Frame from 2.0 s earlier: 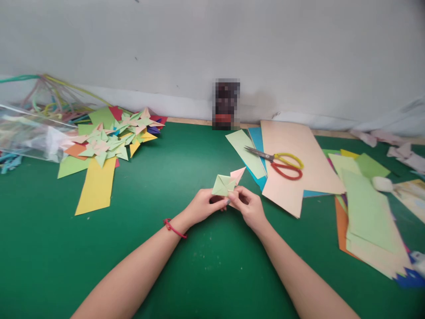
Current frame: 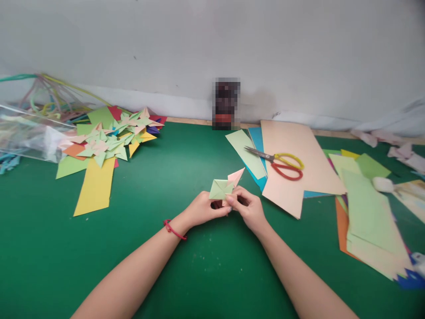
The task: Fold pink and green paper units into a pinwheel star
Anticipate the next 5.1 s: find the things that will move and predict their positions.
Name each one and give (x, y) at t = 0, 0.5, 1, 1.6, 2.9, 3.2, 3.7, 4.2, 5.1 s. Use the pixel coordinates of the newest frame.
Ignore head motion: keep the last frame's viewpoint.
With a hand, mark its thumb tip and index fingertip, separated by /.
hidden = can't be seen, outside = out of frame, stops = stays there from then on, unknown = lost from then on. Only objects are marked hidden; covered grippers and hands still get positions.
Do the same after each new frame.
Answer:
left hand: (229, 208)/(228, 211) (228, 206)/(227, 215) (228, 203)/(228, 219) (223, 195)/(219, 210) (225, 193)/(224, 206) (231, 193)/(229, 203) (222, 187)/(219, 191) (222, 186)/(222, 187) (224, 190)/(225, 191)
right hand: (228, 198)/(231, 205) (227, 198)/(231, 205) (230, 196)/(233, 204) (227, 199)/(231, 204) (233, 191)/(231, 197) (237, 186)/(233, 195) (234, 190)/(232, 198) (234, 191)/(230, 192) (240, 188)/(236, 188)

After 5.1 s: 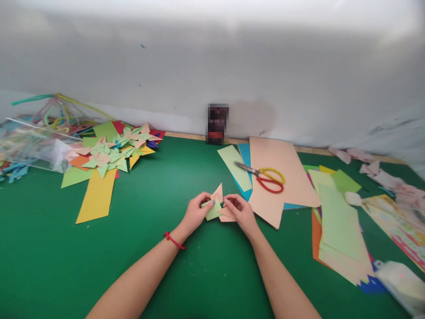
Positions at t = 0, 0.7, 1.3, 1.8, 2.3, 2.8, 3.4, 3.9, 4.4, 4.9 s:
pink and green origami star piece: (216, 206) (217, 212) (217, 213) (217, 221) (219, 229) (217, 227) (208, 204) (201, 183) (196, 178) (196, 176)
pink paper square: (267, 206) (267, 206) (267, 206) (267, 206) (267, 206) (267, 206) (267, 206) (268, 204) (266, 194) (265, 194)
left hand: (214, 202)/(215, 202) (214, 199)/(214, 210) (213, 199)/(211, 211) (218, 205)/(219, 208) (218, 206)/(218, 210) (218, 206)/(215, 211) (203, 190)/(203, 192) (190, 183)/(187, 173) (186, 182)/(185, 173) (185, 184)/(183, 174)
right hand: (227, 201)/(225, 200) (220, 206)/(220, 211) (219, 207)/(223, 213) (219, 214)/(223, 219) (218, 221)/(229, 225) (217, 220)/(224, 225) (234, 202)/(229, 197) (255, 214)/(256, 195) (262, 196)/(266, 202) (260, 200)/(258, 204)

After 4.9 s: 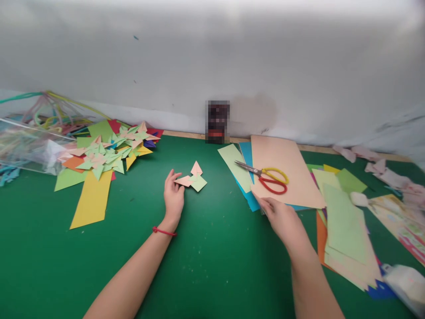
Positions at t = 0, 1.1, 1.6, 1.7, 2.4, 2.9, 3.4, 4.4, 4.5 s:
pink paper square: (268, 195) (257, 198) (223, 197) (221, 198) (217, 191) (216, 190) (217, 198) stops
pink paper square: (269, 196) hidden (260, 196) stops
left hand: (184, 185)/(182, 175) (189, 188)/(189, 180) (209, 196)/(201, 177) (207, 195)/(199, 176) (203, 191)/(200, 180) (204, 192)/(205, 182) (208, 196)/(214, 189) (213, 201)/(212, 190) (213, 201)/(211, 189)
right hand: (262, 201)/(260, 205) (277, 190)/(273, 197) (241, 197)/(240, 200) (237, 198)/(239, 202) (228, 207)/(231, 187) (234, 199)/(230, 196) (227, 204)/(224, 203) (235, 195)/(234, 196) (235, 195)/(234, 197)

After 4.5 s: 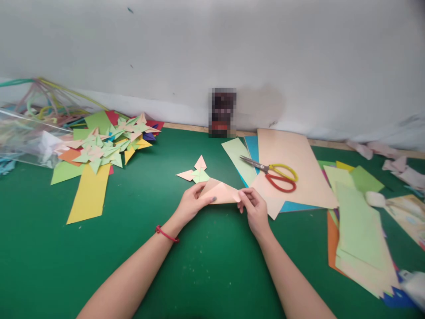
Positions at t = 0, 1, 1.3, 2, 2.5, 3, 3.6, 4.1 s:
pink paper square: (220, 192) (228, 213) (228, 209) (224, 201) (225, 206) stops
left hand: (216, 198)/(214, 185) (220, 212)/(219, 210) (219, 208)/(221, 207) (214, 196)/(214, 197) (215, 198)/(213, 195) (214, 198)/(216, 197) stops
right hand: (240, 192)/(238, 194) (238, 200)/(234, 198) (231, 202)/(228, 201) (230, 192)/(227, 197) (226, 197)/(224, 200) stops

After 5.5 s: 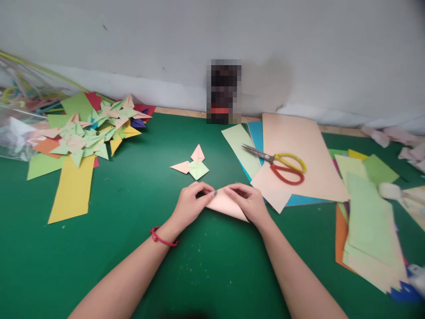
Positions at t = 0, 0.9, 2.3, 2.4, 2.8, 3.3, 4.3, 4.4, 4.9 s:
left hand: (213, 193)/(215, 194) (213, 193)/(215, 193) (212, 190)/(211, 190) (211, 188)/(208, 186) (223, 197)/(220, 183) (213, 188)/(211, 192) (210, 186)/(208, 192) stops
right hand: (227, 190)/(224, 191) (227, 190)/(224, 191) (234, 186)/(233, 188) (237, 185)/(235, 186) (234, 189)/(231, 190) (234, 188)/(232, 190) stops

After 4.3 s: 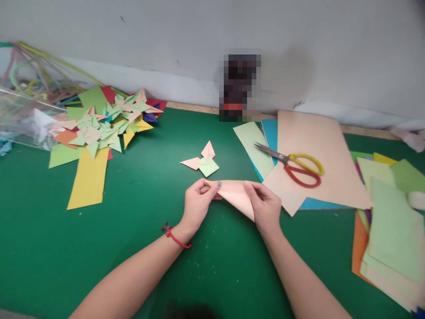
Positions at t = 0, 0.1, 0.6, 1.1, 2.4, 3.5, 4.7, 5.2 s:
left hand: (221, 183)/(217, 189) (220, 183)/(217, 189) (221, 183)/(217, 190) (211, 180)/(213, 189) (230, 194)/(228, 209) (232, 201)/(232, 218) (231, 195)/(234, 214) (227, 193)/(223, 211)

